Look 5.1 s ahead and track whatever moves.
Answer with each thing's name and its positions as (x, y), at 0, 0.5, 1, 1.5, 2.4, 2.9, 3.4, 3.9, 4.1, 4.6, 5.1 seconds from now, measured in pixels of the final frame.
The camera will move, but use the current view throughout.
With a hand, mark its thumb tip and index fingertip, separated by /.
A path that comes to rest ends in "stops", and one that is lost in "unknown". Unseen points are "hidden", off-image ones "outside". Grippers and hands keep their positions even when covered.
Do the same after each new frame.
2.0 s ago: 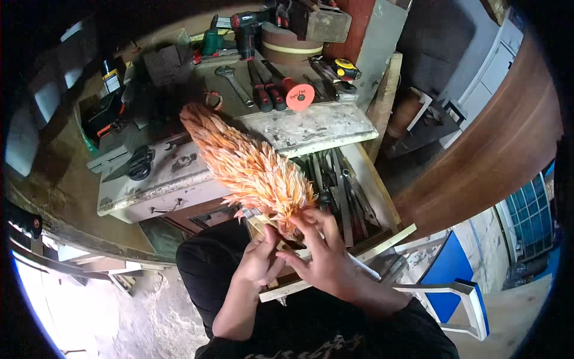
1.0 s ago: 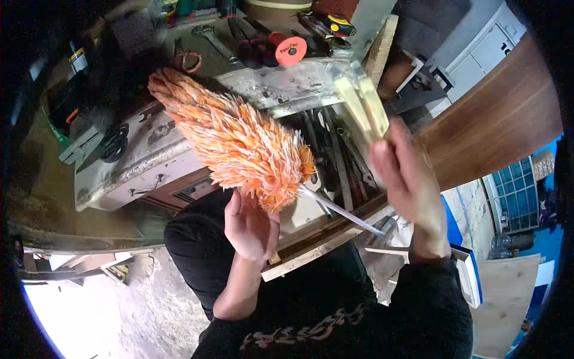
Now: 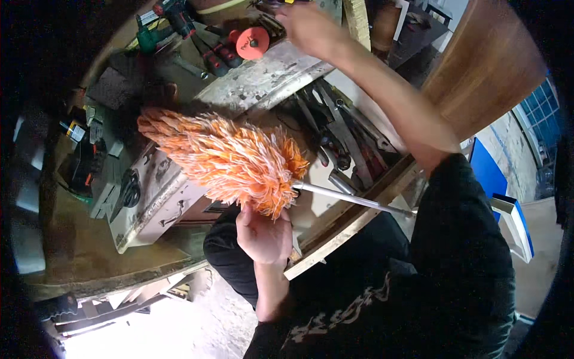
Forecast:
orange feather duster: (235, 162) (290, 139) (453, 87) (443, 81) (335, 73) (324, 93) (269, 154) (272, 162) (318, 96) (274, 142) (424, 61)
wooden paintbrush: hidden hidden hidden (296, 114) (275, 174) (266, 182) (256, 212) (269, 217) (267, 180) (254, 171) (240, 161)
left hand: (244, 207)/(251, 178) (306, 251)/(286, 183) (323, 142)/(310, 143) (303, 139)/(292, 142) (280, 218)/(277, 218) (265, 229)/(275, 235) (248, 243)/(271, 247) (263, 237)/(280, 237) (247, 216)/(251, 218) (262, 177)/(260, 173) (242, 203)/(264, 206)
right hand: (284, 25)/(288, 23) (351, 213)/(347, 195) (445, 152)/(432, 142) (444, 155)/(430, 143) (403, 149)/(401, 140) (402, 155)/(399, 143) (375, 198)/(373, 186) (381, 187)/(378, 180) (412, 168)/(408, 161) (384, 199)/(378, 204) (438, 135)/(422, 138)

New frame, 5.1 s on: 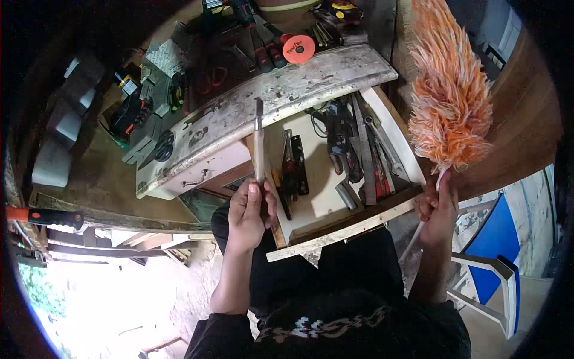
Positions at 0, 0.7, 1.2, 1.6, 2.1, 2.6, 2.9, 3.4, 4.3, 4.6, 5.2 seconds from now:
orange feather duster: (450, 94) (438, 87) (436, 86) (428, 87) (421, 86) (419, 82) (418, 79) (416, 52) (324, 107) (313, 120) (474, 101)
yellow and black utility knife: (281, 193) (281, 193) (281, 193) (281, 193) (281, 193) (288, 221) (289, 198) (234, 179) (241, 178) (268, 178) hidden
left hand: (251, 182)/(269, 191) (294, 29)/(288, 27) (331, 23)/(320, 22) (340, 30)/(321, 26) (291, 170)/(284, 160) (295, 202)/(290, 176) (290, 201)/(278, 191) (229, 180)/(256, 170) (260, 188)/(254, 188) (288, 197)/(263, 166) (319, 34)/(311, 20)
right hand: (450, 172)/(435, 171) (427, 133)/(417, 131) (427, 139)/(416, 137) (424, 142)/(416, 149) (424, 142)/(416, 142) (423, 142)/(415, 141) (428, 140)/(421, 139) (437, 177)/(427, 173) (381, 205)/(376, 204) (383, 202)/(377, 202) (454, 163)/(447, 158)

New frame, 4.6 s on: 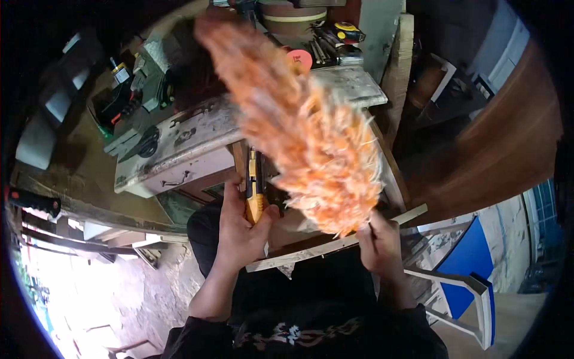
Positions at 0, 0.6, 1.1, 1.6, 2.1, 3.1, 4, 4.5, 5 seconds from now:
orange feather duster: (305, 135) (460, 133) (444, 132) (443, 137) (437, 116) (424, 114) (420, 107) (248, 187) (317, 136)
yellow and black utility knife: (255, 187) hidden hidden hidden (324, 54) stops
black metal bracket plate: (322, 154) (322, 154) (322, 154) (322, 154) (322, 154) (327, 169) (263, 174) (248, 187) (233, 201)
left hand: (272, 207)/(250, 174) (321, 51)/(316, 35) (327, 47)/(323, 43) (368, 96)/(352, 81) (357, 215)/(340, 207) (330, 185)/(308, 165) (230, 186)/(249, 186) (227, 228)/(233, 211) (225, 231)/(227, 222)
right hand: (363, 220)/(357, 220) (434, 188)/(427, 184) (427, 189)/(415, 190) (430, 189)/(422, 184) (425, 183)/(419, 178) (417, 181)/(410, 183) (416, 184)/(410, 184) (337, 264)/(335, 251) (378, 230)/(375, 216)

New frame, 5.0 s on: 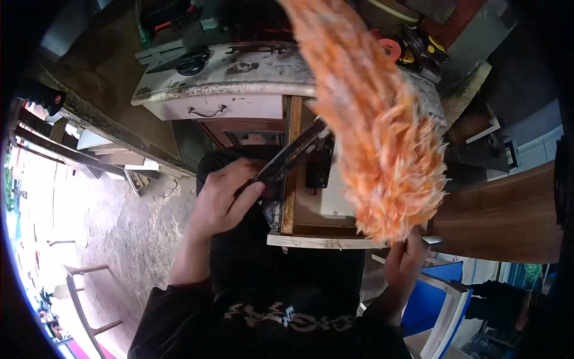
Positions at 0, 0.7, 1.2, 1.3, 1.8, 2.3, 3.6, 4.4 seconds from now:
orange feather duster: (377, 126) (274, 174) (452, 136) (447, 138) (446, 152) (446, 165) (328, 144) (479, 181)
black metal bracket plate: (289, 157) (270, 92) (260, 60) (255, 54) (244, 49) (255, 50) stops
red and black screwdriver: (313, 172) (313, 172) (313, 172) (313, 172) (313, 172) (313, 172) (300, 191) (349, 52)
left hand: (261, 186)/(267, 177) (207, 161)/(202, 160) (211, 59)/(217, 51) (216, 57)/(220, 47) (229, 62)/(231, 41) (287, 106)/(280, 71) (295, 176)/(313, 162) (372, 36)/(368, 45)
right hand: (400, 236)/(400, 222) (363, 241)/(361, 230) (440, 228)/(435, 223) (438, 229)/(433, 224) (434, 229)/(429, 224) (434, 229)/(427, 228) (388, 224)/(388, 219) (452, 212)/(443, 205)

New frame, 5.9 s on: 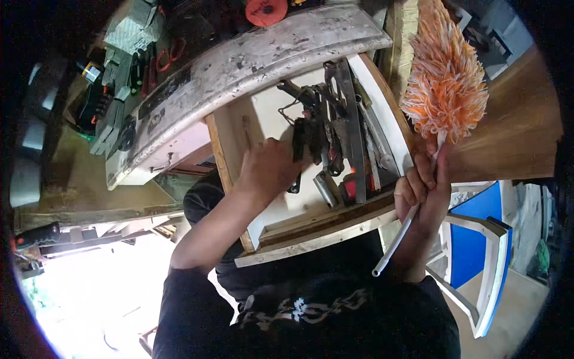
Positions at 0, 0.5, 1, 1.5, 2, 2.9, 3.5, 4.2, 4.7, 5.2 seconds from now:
orange feather duster: (443, 81) (440, 80) (441, 56) (247, 96) (249, 98) (314, 81) (334, 55) (359, 74) (422, 60) (290, 80)
flat black metal strip: (297, 154) (311, 140) (209, 137) (211, 151) (200, 180) (172, 90) (175, 94) (160, 108) stops
silver metal socket tube: (326, 190) (326, 190) (326, 190) (326, 190) (326, 190) (326, 190) (326, 190) (326, 190) (321, 170) (279, 151)
left hand: (299, 160)/(289, 143) (310, 164)/(307, 144) (202, 168)/(192, 136) (214, 168)/(201, 145) (161, 184)/(189, 139) (176, 96)/(168, 77) (173, 104)/(165, 86) (178, 119)/(168, 114) (330, 192)/(337, 181) (253, 140)/(257, 91)
right hand: (446, 148)/(432, 142) (447, 144)/(432, 144) (445, 147)/(426, 141) (344, 188)/(345, 175) (335, 185)/(337, 172) (380, 164)/(381, 156) (395, 149)/(397, 139) (398, 155)/(404, 147) (419, 159)/(422, 151) (389, 185)/(392, 168)

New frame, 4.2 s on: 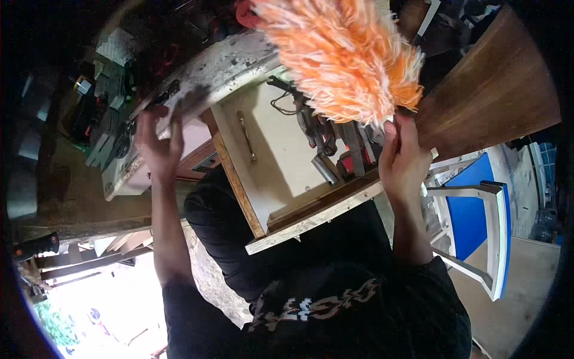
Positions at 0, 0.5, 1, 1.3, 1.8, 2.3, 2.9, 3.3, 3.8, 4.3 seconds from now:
orange feather duster: (345, 56) (399, 39) (281, 70) (282, 47) (287, 66) (245, 129) (248, 157) (250, 150) (242, 160) (251, 156)
silver metal socket tube: (325, 170) (318, 153) (279, 133) (244, 117) (231, 142) (217, 170) (124, 182) (101, 173) hidden hidden
left hand: (176, 113)/(166, 109) (329, 172)/(335, 161) (260, 113)/(259, 72) (229, 113)/(247, 97) (238, 139)/(222, 119) (199, 175)/(207, 148) (116, 188)/(105, 181) (101, 166)/(98, 166) (108, 170)/(97, 167) (178, 202)/(170, 203)
right hand: (390, 124)/(394, 116) (409, 127)/(411, 120) (386, 154)/(385, 139) (379, 153)/(378, 136) (356, 135)/(356, 121) (349, 174)/(350, 166) (343, 172)/(347, 164) (341, 167)/(346, 159) (331, 173)/(338, 165) (349, 178)/(357, 169)

